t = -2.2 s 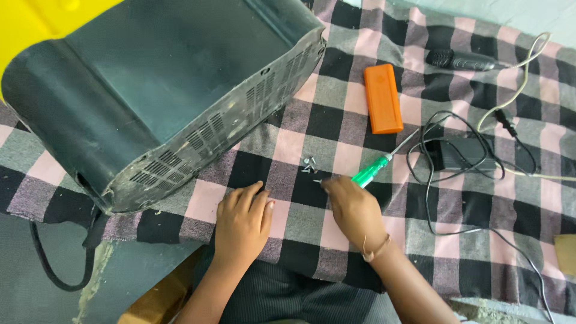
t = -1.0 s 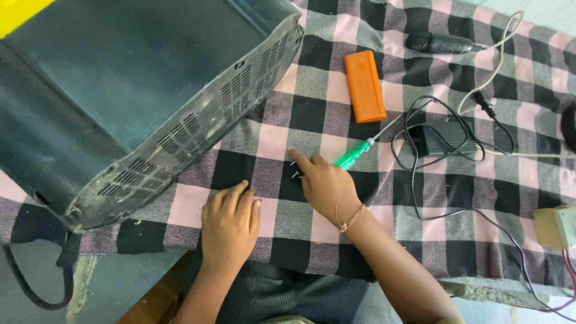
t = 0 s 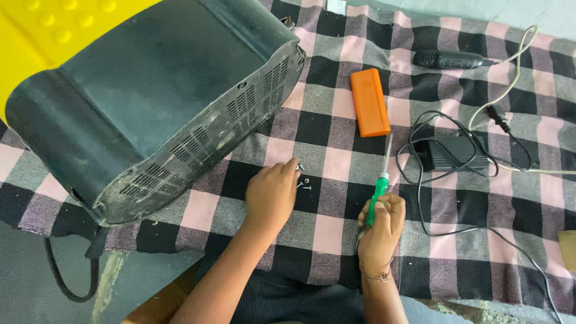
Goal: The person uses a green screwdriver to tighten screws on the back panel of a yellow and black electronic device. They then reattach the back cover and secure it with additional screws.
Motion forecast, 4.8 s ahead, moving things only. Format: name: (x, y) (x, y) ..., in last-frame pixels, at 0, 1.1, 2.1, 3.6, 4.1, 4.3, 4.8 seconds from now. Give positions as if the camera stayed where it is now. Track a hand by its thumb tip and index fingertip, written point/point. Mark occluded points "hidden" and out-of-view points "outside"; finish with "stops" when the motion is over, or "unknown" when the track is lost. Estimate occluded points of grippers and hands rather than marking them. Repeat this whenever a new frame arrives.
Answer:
green-handled screwdriver: (382, 184) (376, 184) (338, 203) (333, 186) (313, 164) (311, 163) (310, 151)
small silver screw: (297, 166) (286, 159) (289, 125) (275, 110) (261, 88) stops
left hand: (299, 174)/(295, 159) (286, 157)/(286, 151) (284, 125)/(295, 124) (278, 119)/(288, 115) (262, 95)/(272, 90) (262, 92)/(271, 88) (257, 92)/(264, 86)
right hand: (379, 206)/(379, 201) (361, 209)/(367, 204) (339, 229)/(351, 211) (335, 210)/(346, 192) (324, 189)/(333, 172) (322, 188)/(332, 171) (329, 176)/(335, 158)

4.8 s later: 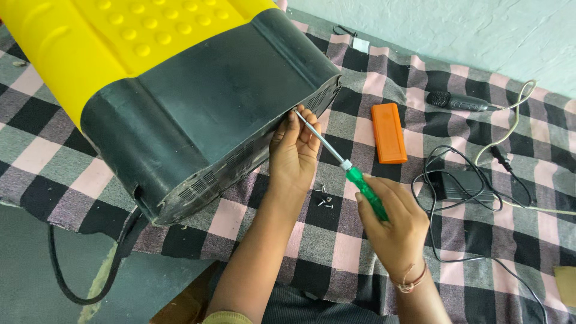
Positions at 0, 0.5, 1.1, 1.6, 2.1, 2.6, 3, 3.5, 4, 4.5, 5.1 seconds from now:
green-handled screwdriver: (352, 172) (353, 167) (355, 165) (359, 162) (352, 166) (353, 168) (354, 165) (351, 161) (344, 162) (364, 161) (368, 156)
small silver screw: (295, 110) (295, 105) (296, 105) (295, 104) (296, 105) (298, 103) (295, 104) (293, 101) (280, 105) (296, 109) (299, 107)
left hand: (292, 114)/(299, 109) (314, 128)/(324, 127) (332, 132)/(333, 132) (341, 139)/(341, 139) (330, 140)/(338, 137) (324, 141)/(337, 130) (336, 135)/(332, 142) (330, 131)/(343, 134) (295, 55)/(298, 44) (297, 88)/(307, 75) (301, 85)/(310, 75)
right hand: (359, 196)/(368, 180) (367, 202)/(373, 173) (388, 200)/(391, 188) (424, 194)/(401, 190) (425, 195)/(388, 202) (397, 202)/(381, 204) (380, 215)/(396, 196) (384, 200)/(388, 177) (350, 180)/(353, 152) (379, 178)/(379, 159) (373, 162)/(375, 156)

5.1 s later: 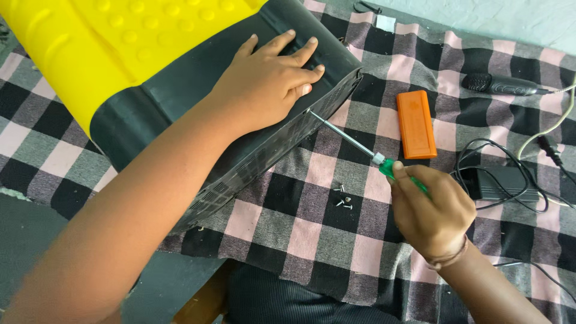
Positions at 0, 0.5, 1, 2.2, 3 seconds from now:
green-handled screwdriver: (385, 165) (385, 169) (390, 175) (367, 193) (356, 199)
left hand: (310, 85)/(320, 72) (309, 85)/(320, 73) (314, 83)/(324, 71) (204, 230)/(176, 213) (200, 234)/(186, 216)
right hand: (392, 171)/(394, 166) (393, 192)/(402, 176) (397, 197)/(420, 175) (374, 203)/(371, 195) (359, 215)/(364, 199)

